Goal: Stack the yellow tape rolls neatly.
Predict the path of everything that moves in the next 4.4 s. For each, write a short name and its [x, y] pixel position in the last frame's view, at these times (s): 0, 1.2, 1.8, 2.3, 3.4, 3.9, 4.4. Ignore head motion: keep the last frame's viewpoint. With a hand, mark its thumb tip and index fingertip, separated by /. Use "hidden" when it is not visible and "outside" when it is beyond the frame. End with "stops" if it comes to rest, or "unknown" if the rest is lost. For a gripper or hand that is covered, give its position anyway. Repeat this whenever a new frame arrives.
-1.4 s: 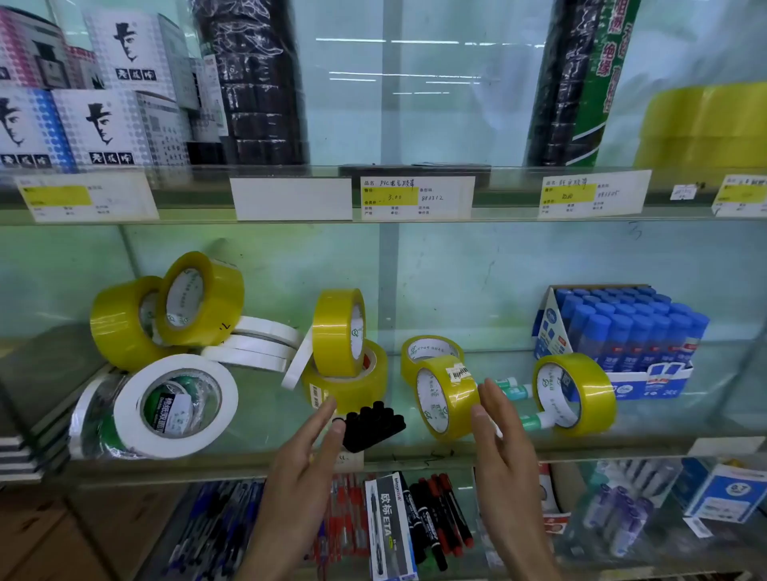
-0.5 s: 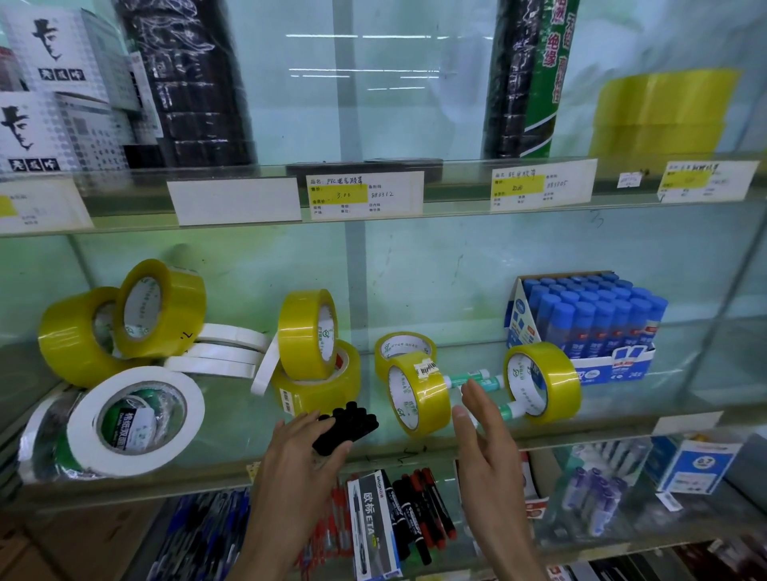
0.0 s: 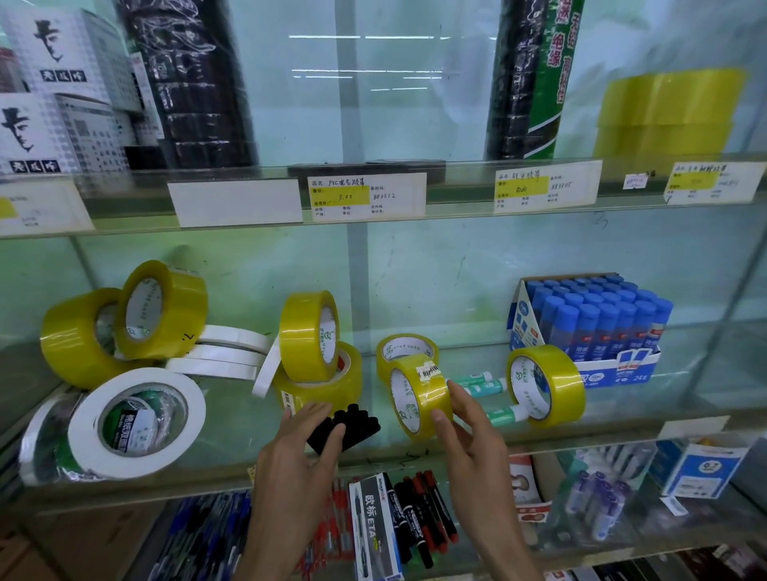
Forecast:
yellow tape roll with white sticker: [419, 395] [412, 339] [408, 320] [408, 339] [406, 351] stops
yellow tape roll: [545, 385] [545, 385] [545, 385] [545, 385] [546, 383] [555, 383] [509, 335]
left hand: [342, 427]/[331, 400] [418, 341]/[415, 341] [408, 338]/[410, 335] [406, 348]/[409, 339] [515, 350]/[523, 334] [544, 355]/[553, 347] [494, 334]/[498, 299]
right hand: [433, 411]/[443, 376] [432, 348]/[435, 329] [421, 347]/[422, 335] [413, 356]/[415, 340] [532, 358]/[561, 350] [544, 363]/[562, 363] [497, 337]/[508, 305]

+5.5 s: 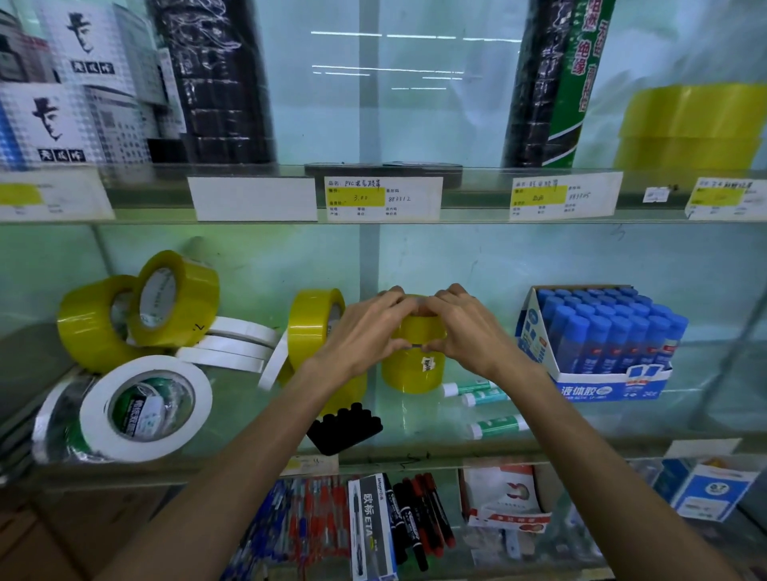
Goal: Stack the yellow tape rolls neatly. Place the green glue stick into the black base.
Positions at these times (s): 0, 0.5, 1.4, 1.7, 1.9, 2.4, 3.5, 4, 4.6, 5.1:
black glue stick base: [345, 428] [345, 428] [345, 428] [345, 428] [345, 428] [345, 428] [361, 424] [465, 404] [504, 369] [503, 352]
left hand: [414, 345]/[420, 301] [413, 346]/[413, 313] [337, 317]/[350, 307] [302, 326]/[311, 311] [278, 331]/[287, 317] [303, 407]/[310, 392] [371, 440]/[363, 416] [469, 418]/[456, 401] [488, 382]/[472, 374] [484, 367]/[478, 355]
right hand: [421, 348]/[414, 305] [426, 348]/[414, 317] [381, 339]/[381, 301] [346, 339]/[345, 301] [326, 337]/[327, 301] [347, 399]/[344, 367] [375, 413]/[374, 405] [474, 395]/[472, 386] [503, 365]/[502, 355] [504, 357]/[500, 360]

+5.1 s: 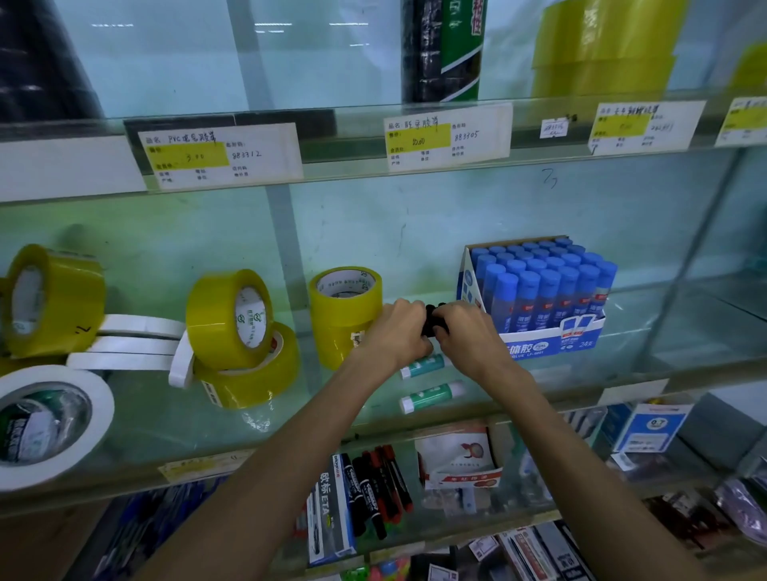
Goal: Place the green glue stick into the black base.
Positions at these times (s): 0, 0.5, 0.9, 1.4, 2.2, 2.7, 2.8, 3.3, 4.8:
black glue stick base: [431, 320] [426, 331] stops
green glue stick: [416, 355] [416, 355] [416, 355] [383, 366] [390, 334] [407, 311] [405, 303] [405, 304] [406, 312]
left hand: [420, 337]/[414, 324] [403, 334]/[408, 334] [392, 331]/[400, 336] [344, 347]/[340, 369] [379, 349]/[385, 351] [398, 342]/[420, 305] [401, 345]/[424, 296] [416, 344]/[413, 294] [421, 372]/[419, 369]
right hand: [442, 324]/[438, 326] [440, 335]/[433, 334] [428, 327]/[422, 330] [373, 374]/[368, 357] [384, 325]/[380, 305] [408, 297]/[406, 280] [408, 289]/[407, 276] [405, 292]/[404, 282] [452, 360]/[437, 345]

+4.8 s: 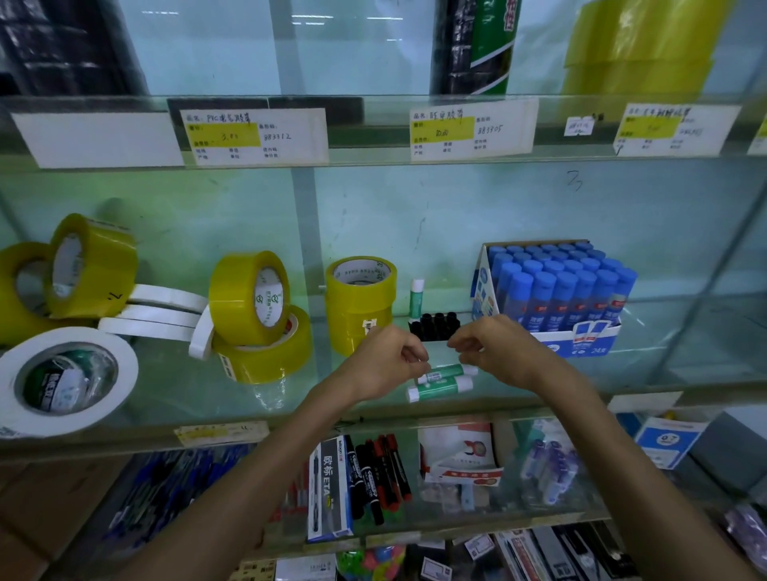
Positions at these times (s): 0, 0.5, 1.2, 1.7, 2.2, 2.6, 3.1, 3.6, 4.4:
green glue stick: [445, 373] [450, 371] [424, 330] [427, 304] [422, 305] [418, 313] hidden hidden hidden
green glue stick: [440, 387] [440, 387] [440, 387] [440, 387] [440, 387] [440, 387] [440, 387] [434, 389] [450, 360]
left hand: [429, 363]/[428, 361] [436, 372]/[431, 370] [426, 313]/[419, 313] [432, 282]/[421, 272] [418, 288]/[419, 280] [409, 281]/[416, 270] [410, 288]/[422, 276] [416, 309]/[425, 285] [408, 299]/[417, 292]
right hand: [461, 355]/[447, 339] [473, 371]/[461, 355] [421, 310]/[425, 296] [454, 278]/[444, 275] [451, 325]/[446, 324] [456, 330]/[450, 331] [445, 344]/[439, 345] [444, 387]/[438, 361] [457, 355]/[456, 339]

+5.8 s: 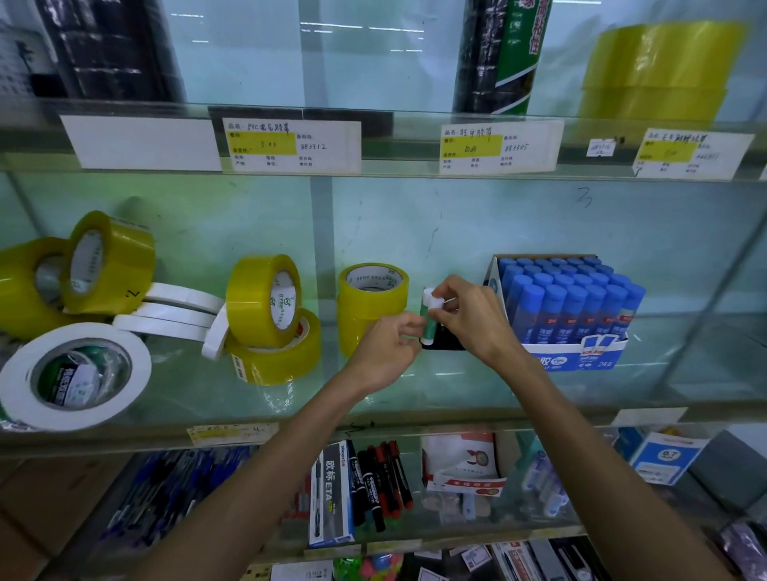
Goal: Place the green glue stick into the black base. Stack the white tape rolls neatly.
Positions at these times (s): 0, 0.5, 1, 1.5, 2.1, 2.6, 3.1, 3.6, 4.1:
yellow tape roll with red-printed core: [274, 355] [274, 355] [274, 355] [274, 355] [274, 355] [274, 355] [257, 363] [263, 359] [270, 356]
left hand: [415, 342]/[428, 321] [404, 353]/[414, 344] [394, 355]/[403, 351] [360, 359]/[369, 355] [291, 366]/[299, 363] [214, 362]/[222, 357] [233, 369]/[228, 371] [242, 367]/[224, 366] [256, 364]/[261, 343]
right hand: [432, 311]/[436, 300] [432, 312]/[437, 311] [431, 314]/[435, 312] [431, 312]/[435, 308] [399, 288]/[403, 269] [274, 287]/[279, 274] [268, 364]/[286, 349] [283, 378]/[290, 340] [287, 384]/[297, 343]

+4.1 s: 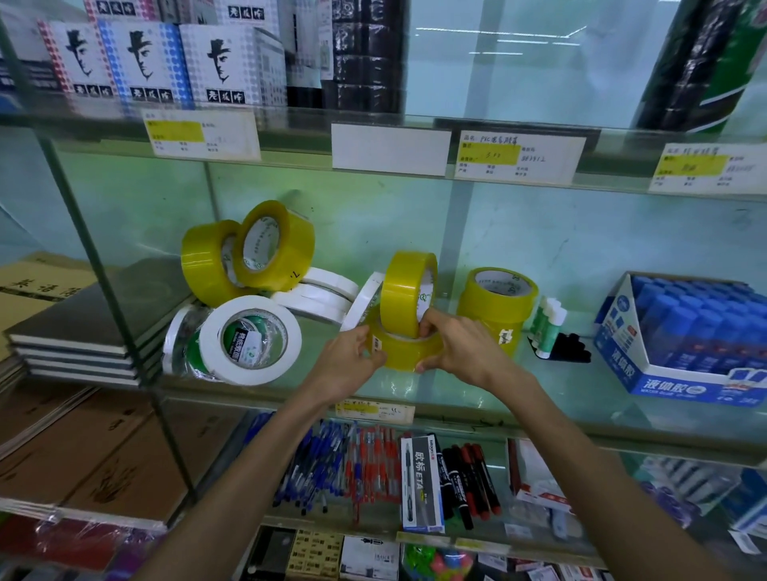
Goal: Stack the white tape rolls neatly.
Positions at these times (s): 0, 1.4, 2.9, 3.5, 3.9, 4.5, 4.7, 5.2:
yellow tape roll with green-printed core: [409, 292] [409, 292] [409, 292] [409, 292] [423, 293] stops
thin white tape roll: [362, 302] [371, 315] [337, 374] stops
left hand: [394, 350]/[390, 332] [369, 330]/[357, 314] [309, 395]/[317, 380] [342, 406]/[320, 362] [388, 309]/[395, 282] [415, 318]/[420, 304] [414, 307]/[417, 306] [407, 321]/[416, 298]
right hand: [414, 373]/[425, 336] [429, 354]/[439, 333] [372, 389]/[370, 381] [382, 367]/[380, 355] [416, 311]/[438, 290] [408, 337]/[451, 347] [406, 334]/[445, 342] [418, 330]/[430, 306]

